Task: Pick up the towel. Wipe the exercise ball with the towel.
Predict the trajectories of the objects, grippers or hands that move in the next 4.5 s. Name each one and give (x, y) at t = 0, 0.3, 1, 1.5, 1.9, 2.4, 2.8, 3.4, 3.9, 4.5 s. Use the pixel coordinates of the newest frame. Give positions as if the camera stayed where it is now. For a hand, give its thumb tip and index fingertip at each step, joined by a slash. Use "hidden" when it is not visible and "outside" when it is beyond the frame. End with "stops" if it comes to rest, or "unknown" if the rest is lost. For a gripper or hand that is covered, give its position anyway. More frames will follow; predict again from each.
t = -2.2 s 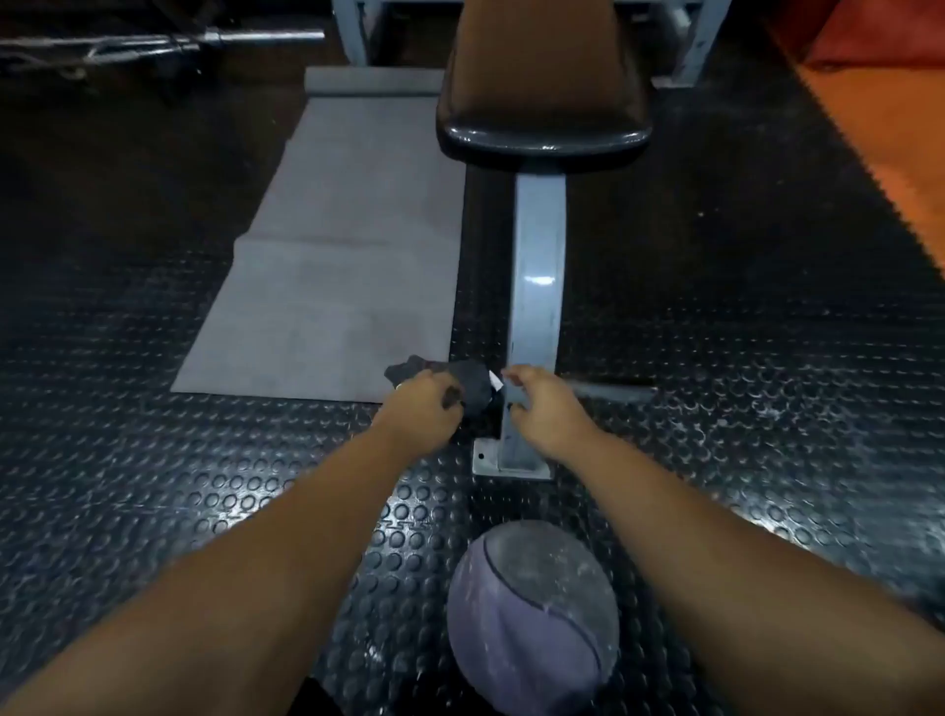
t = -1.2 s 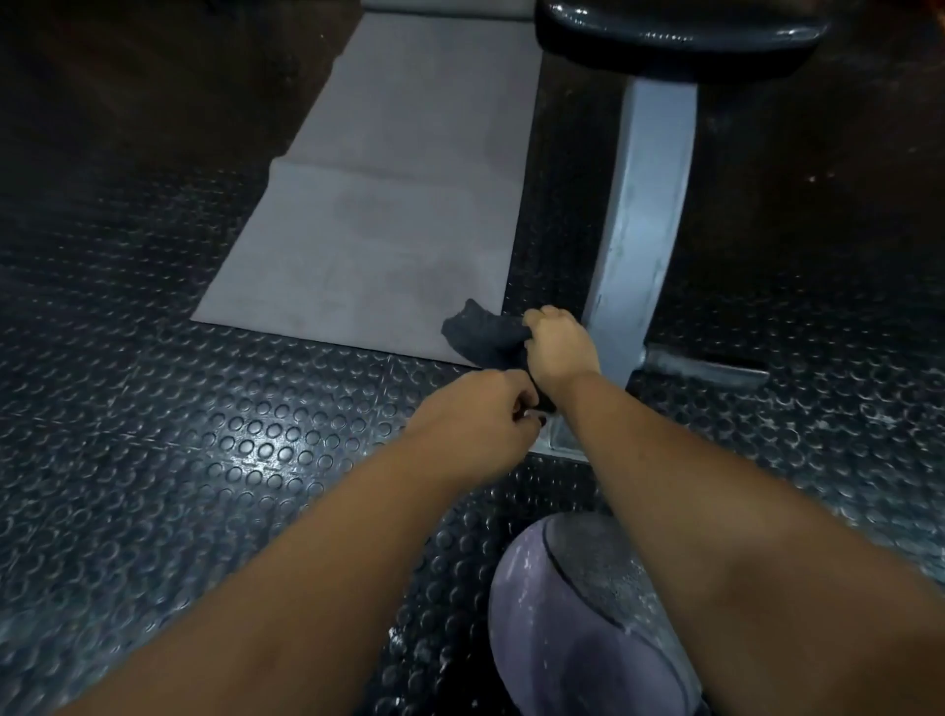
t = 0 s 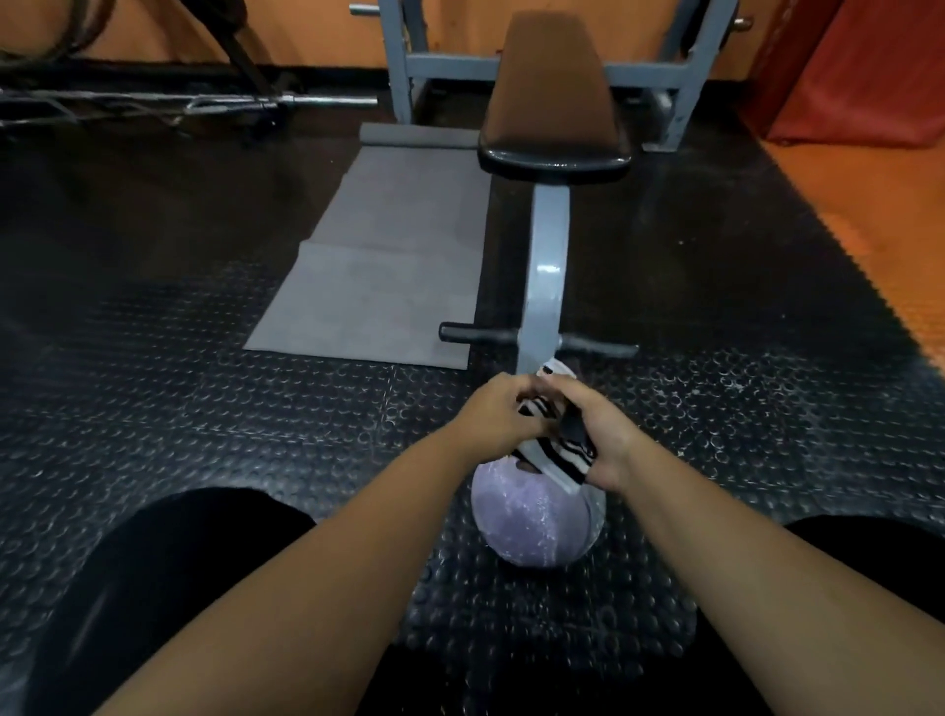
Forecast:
dark towel with white stripes: (561, 434) (594, 412) (574, 403) (563, 426) (526, 459) (512, 458) (496, 439) (438, 463) (444, 451) (452, 447)
purple and gray exercise ball: (539, 505) (539, 505) (521, 500) (453, 513) (444, 508) (439, 494) (426, 485) stops
left hand: (554, 430)/(555, 403) (459, 428)/(457, 425) (531, 496)/(523, 476) (468, 512)/(429, 479) (447, 495)/(417, 450) (432, 464)/(396, 453) (431, 506)/(413, 437) (427, 498)/(416, 432) (433, 494)/(410, 431) (435, 495)/(411, 430)
right hand: (541, 376)/(515, 400) (609, 382)/(593, 400) (585, 385)/(582, 378) (565, 397)/(569, 392) (514, 443)/(523, 424) (506, 447)/(509, 425) (499, 439)/(499, 433) (441, 492)/(439, 471) (464, 466)/(449, 442) (459, 461)/(455, 450)

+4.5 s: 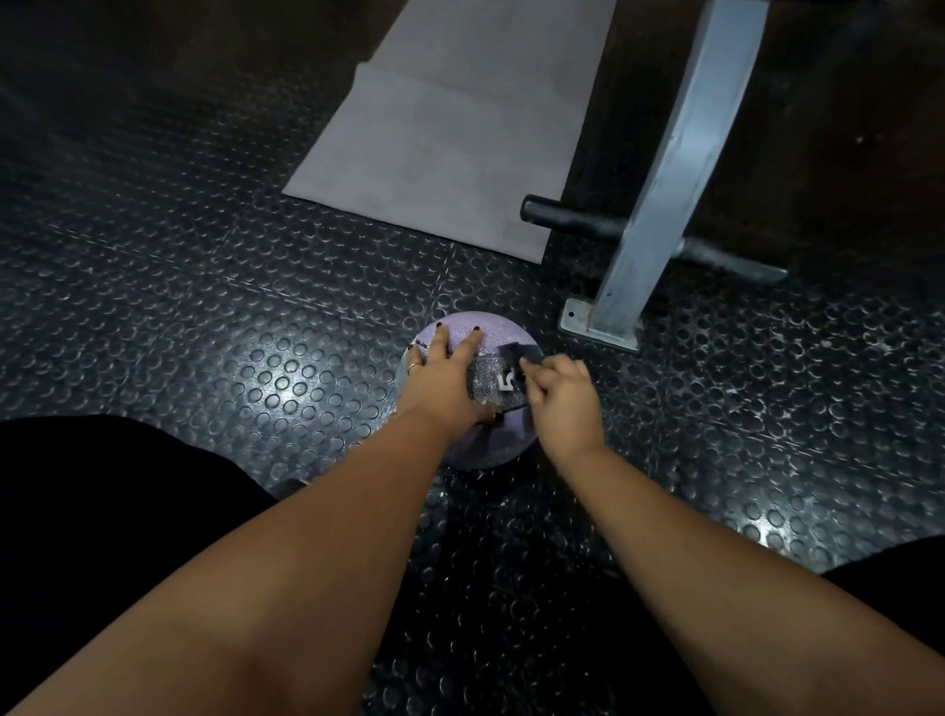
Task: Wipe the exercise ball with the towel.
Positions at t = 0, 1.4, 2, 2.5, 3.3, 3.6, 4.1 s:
dark towel with white stripes: (523, 359) (508, 350) (488, 358) (507, 340) (487, 357) (512, 339) (490, 350)
left hand: (492, 412)/(474, 327) (489, 407)/(467, 329) (482, 399)/(468, 327) (490, 399)/(467, 324) (472, 391)/(468, 323) (493, 401)/(468, 324) (483, 398)/(466, 324)
right hand: (530, 378)/(525, 362) (516, 370)/(509, 350) (491, 379)/(486, 358) (506, 362)/(502, 343) (484, 380)/(477, 364) (519, 355)/(512, 339) (498, 370)/(485, 353)

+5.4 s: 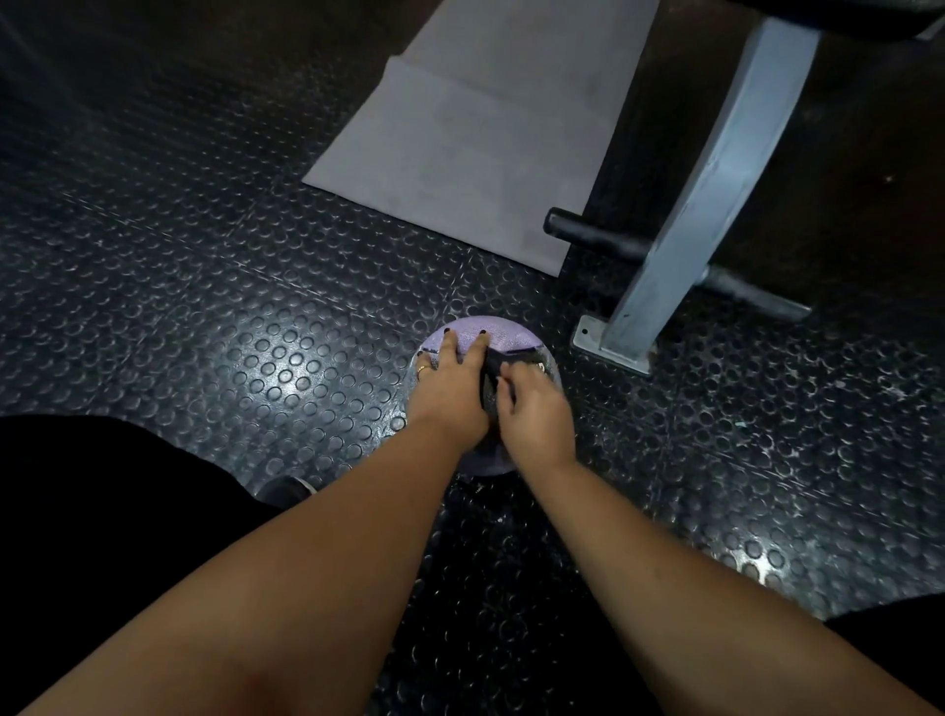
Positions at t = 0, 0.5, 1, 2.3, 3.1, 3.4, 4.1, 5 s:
dark towel with white stripes: (498, 363) (523, 344) (489, 388) (478, 394) (517, 396) (572, 413) (554, 379) (517, 375)
purple and gray exercise ball: (486, 394) (485, 395) (483, 394) (467, 400) (472, 403) (487, 406) stops
left hand: (479, 400)/(482, 329) (501, 427)/(483, 335) (487, 400)/(473, 328) (478, 416)/(454, 331) (497, 438)/(474, 340) (515, 448)/(495, 345) (501, 446)/(485, 349) (493, 453)/(496, 355)
right hand: (504, 380)/(503, 374) (537, 350)/(535, 348) (504, 398)/(502, 394) (492, 401)/(479, 376) (528, 417)/(515, 383) (577, 424)/(567, 400) (551, 398)/(544, 372) (524, 409)/(505, 376)

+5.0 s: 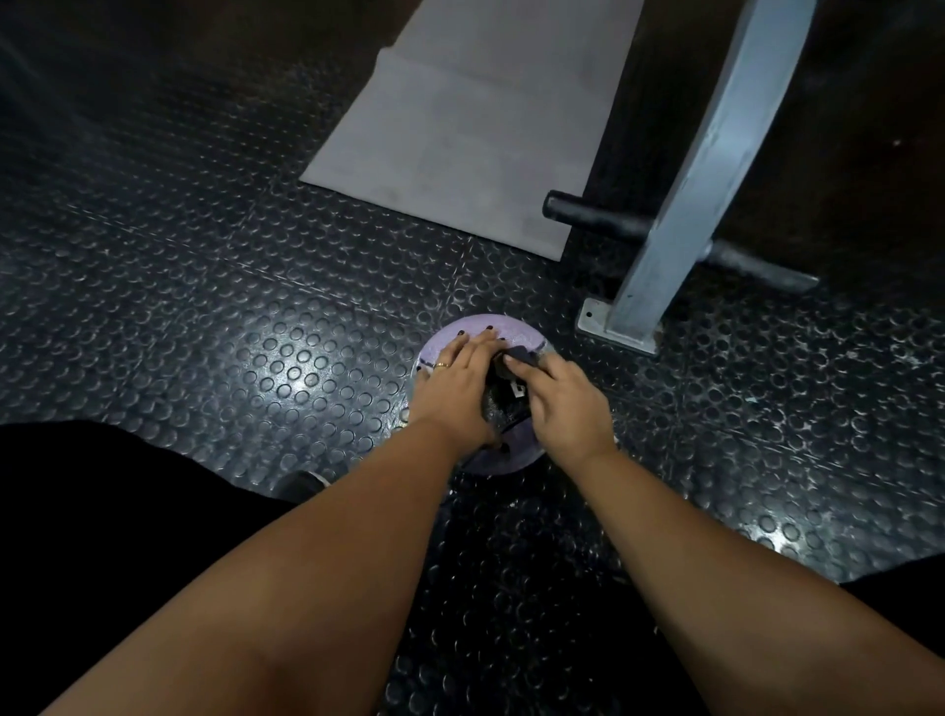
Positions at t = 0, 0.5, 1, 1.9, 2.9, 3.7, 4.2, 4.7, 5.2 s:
dark towel with white stripes: (521, 359) (533, 354) (528, 357) (545, 353) (500, 370) (494, 369) (486, 393) (534, 355) (509, 347)
purple and gray exercise ball: (489, 394) (485, 395) (487, 394) (485, 395) (486, 393) (486, 391) (480, 386) (468, 383) (463, 381)
left hand: (501, 438)/(500, 340) (496, 438)/(492, 340) (499, 448)/(492, 344) (501, 444)/(488, 343) (499, 411)/(483, 335) (501, 402)/(484, 333) (481, 396)/(464, 323) (496, 413)/(442, 324) (488, 401)/(431, 325)
right hand: (530, 392)/(510, 360) (538, 381)/(532, 356) (533, 387)/(511, 362) (554, 360)/(550, 335) (494, 371)/(497, 365) (491, 366)/(491, 359) (489, 393)/(493, 385) (534, 352)/(535, 351) (508, 342)/(512, 347)

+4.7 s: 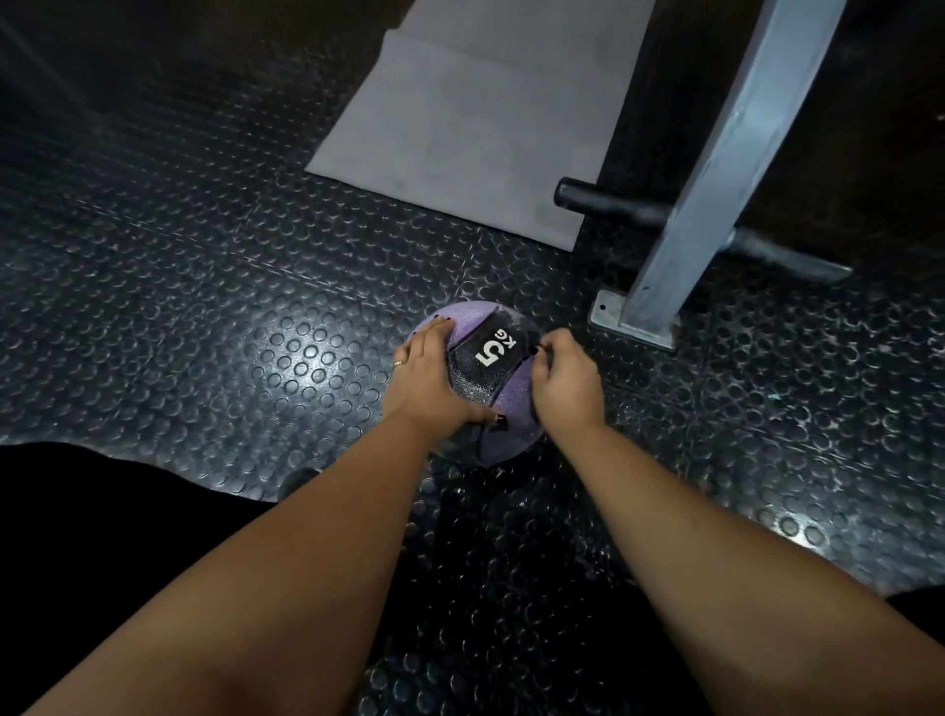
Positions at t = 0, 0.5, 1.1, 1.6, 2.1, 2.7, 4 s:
dark towel with white stripes: (543, 353) (517, 345) (477, 371) (465, 373) (490, 336) (500, 316) (479, 394)
purple and gray exercise ball: (474, 382) (469, 380) (471, 385) (476, 384) (475, 387) (472, 386) (464, 427)
left hand: (503, 414)/(448, 321) (495, 401)/(436, 322) (486, 404)/(435, 332) (465, 378)/(441, 330) (502, 419)/(445, 335) (503, 423)/(439, 334) (477, 430)/(446, 346)
right hand: (543, 350)/(544, 349) (516, 340)/(520, 345) (484, 366)/(489, 370) (467, 375)/(472, 382) (493, 353)/(498, 357) (506, 311)/(508, 315) (461, 426)/(477, 396)

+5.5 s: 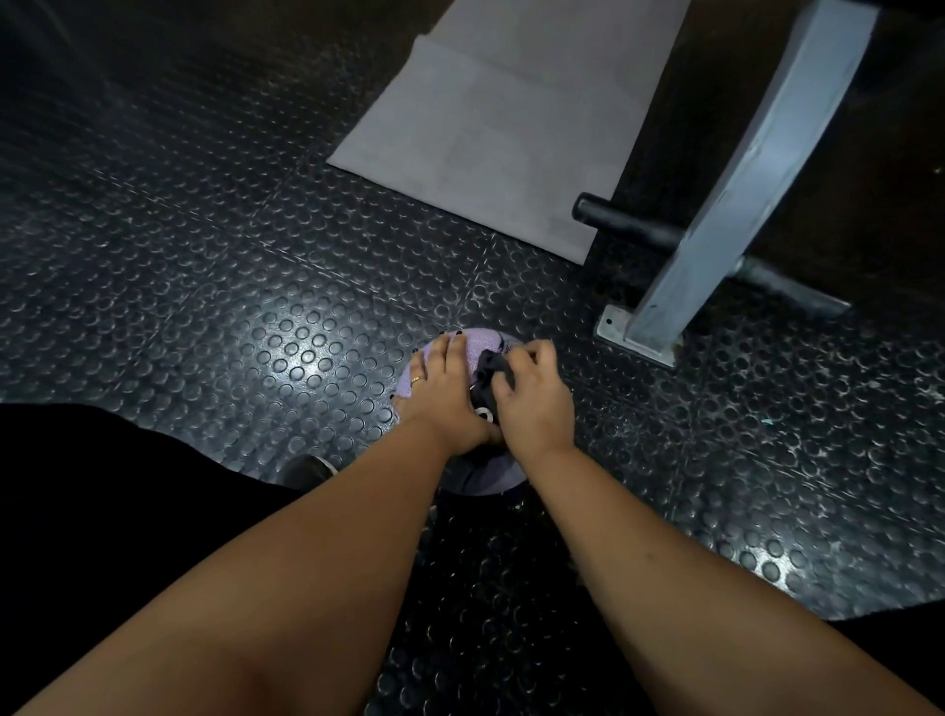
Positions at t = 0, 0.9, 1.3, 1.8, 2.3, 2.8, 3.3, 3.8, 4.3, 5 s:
dark towel with white stripes: (493, 369) (509, 364) (536, 357) (531, 363) (542, 376) (527, 349) (504, 378) (527, 359) (534, 368) (546, 358)
left hand: (504, 432)/(458, 331) (523, 440)/(466, 337) (530, 451)/(484, 339) (528, 441)/(485, 338) (529, 440)/(483, 335) (519, 435)/(462, 332) (500, 415)/(444, 326) (503, 412)/(437, 324) (505, 414)/(437, 326) (514, 421)/(441, 330)
right hand: (500, 371)/(506, 361) (514, 360)/(515, 357) (537, 352)/(534, 349) (532, 357)/(534, 359) (537, 372)/(537, 371) (524, 342)/(526, 344) (492, 375)/(493, 368) (520, 354)/(518, 350) (531, 364)/(535, 368) (542, 356)/(543, 358)

